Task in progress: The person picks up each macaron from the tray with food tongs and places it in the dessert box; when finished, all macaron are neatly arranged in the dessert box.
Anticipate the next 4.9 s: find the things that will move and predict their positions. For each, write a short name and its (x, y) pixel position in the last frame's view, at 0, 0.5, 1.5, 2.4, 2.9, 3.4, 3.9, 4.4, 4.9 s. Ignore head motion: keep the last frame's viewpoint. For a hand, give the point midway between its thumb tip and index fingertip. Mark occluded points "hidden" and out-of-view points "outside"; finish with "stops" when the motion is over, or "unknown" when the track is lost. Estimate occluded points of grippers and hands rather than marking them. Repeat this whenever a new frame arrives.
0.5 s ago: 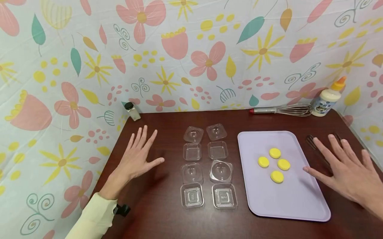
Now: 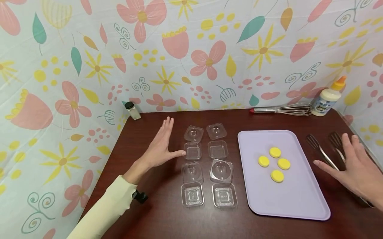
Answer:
metal food tongs: (338, 163) (338, 163) (342, 168) (339, 158) (323, 155) (311, 161) (306, 160) stops
left hand: (185, 136) (206, 138) (219, 148) stops
right hand: (340, 149) (354, 153) (348, 158) (348, 157) (328, 156) (318, 163) (313, 165) (310, 163) (309, 160)

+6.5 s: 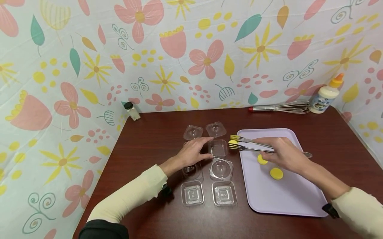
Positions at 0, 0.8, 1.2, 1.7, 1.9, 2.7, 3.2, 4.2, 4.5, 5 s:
metal food tongs: (261, 147) (243, 148) (242, 147) (246, 145) (250, 144) (278, 152) (291, 159) (293, 162) stops
yellow macaron: (233, 144) (218, 149) stops
left hand: (220, 147) (219, 147) (219, 147) (219, 147) (219, 146) (198, 142) (193, 147) stops
right hand: (263, 148) (245, 148) (244, 147) (250, 146) (256, 146) (282, 154) (298, 161) (301, 164) stops

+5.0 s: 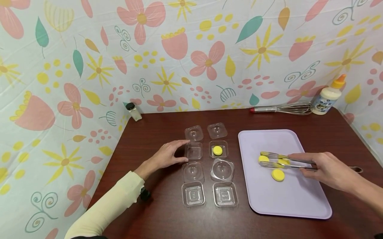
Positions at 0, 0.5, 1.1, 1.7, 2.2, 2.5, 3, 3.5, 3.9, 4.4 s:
metal food tongs: (293, 163) (285, 156) (259, 145) (228, 146) (220, 146) (218, 147) (218, 147) (220, 144) (226, 142) (258, 147)
yellow macaron: (264, 160) (257, 154) (229, 146) (202, 148) (195, 149) (193, 151) stops
right hand: (301, 164) (294, 159) (261, 147) (232, 146) (223, 147) (220, 148) (219, 147) (220, 144) (230, 141) (261, 147)

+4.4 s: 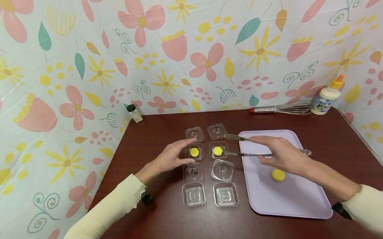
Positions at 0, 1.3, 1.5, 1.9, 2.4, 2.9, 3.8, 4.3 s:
metal food tongs: (257, 147) (313, 165) (315, 165) (315, 166) (316, 166) (315, 166) (295, 164) (272, 179)
yellow macaron: (282, 162) (282, 162) (282, 162) (282, 162) (284, 163) (284, 162) (260, 161) (236, 182)
left hand: (202, 150) (227, 193) stops
right hand: (260, 147) (323, 167) (325, 169) (327, 171) (327, 171) (327, 169) (302, 167) (275, 180)

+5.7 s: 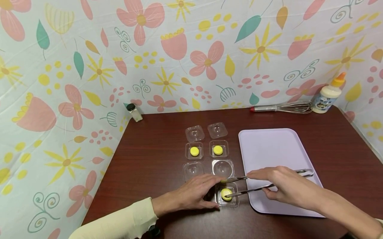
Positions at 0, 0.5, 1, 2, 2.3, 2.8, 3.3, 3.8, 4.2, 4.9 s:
metal food tongs: (262, 183) (273, 172) (293, 163) (313, 173) (315, 173) (314, 174) (314, 173) stops
left hand: (229, 193) (228, 193) (220, 184) (196, 190) (194, 193) (195, 193) (196, 193) (199, 194) (201, 193) (200, 191)
right hand: (261, 183) (276, 173) (297, 165) (320, 175) stops

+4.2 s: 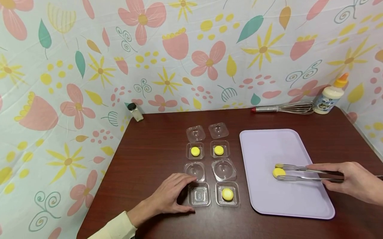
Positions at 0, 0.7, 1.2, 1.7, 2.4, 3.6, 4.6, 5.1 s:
metal food tongs: (315, 174) (314, 173) (288, 173) (255, 179) (231, 185) (243, 176) (327, 138) (341, 150)
yellow macaron: (279, 173) (276, 171) (250, 175) (221, 185) (199, 192) stops
right hand: (322, 176) (321, 174) (291, 175) (257, 180) (231, 185) (242, 175) (340, 143) (356, 152)

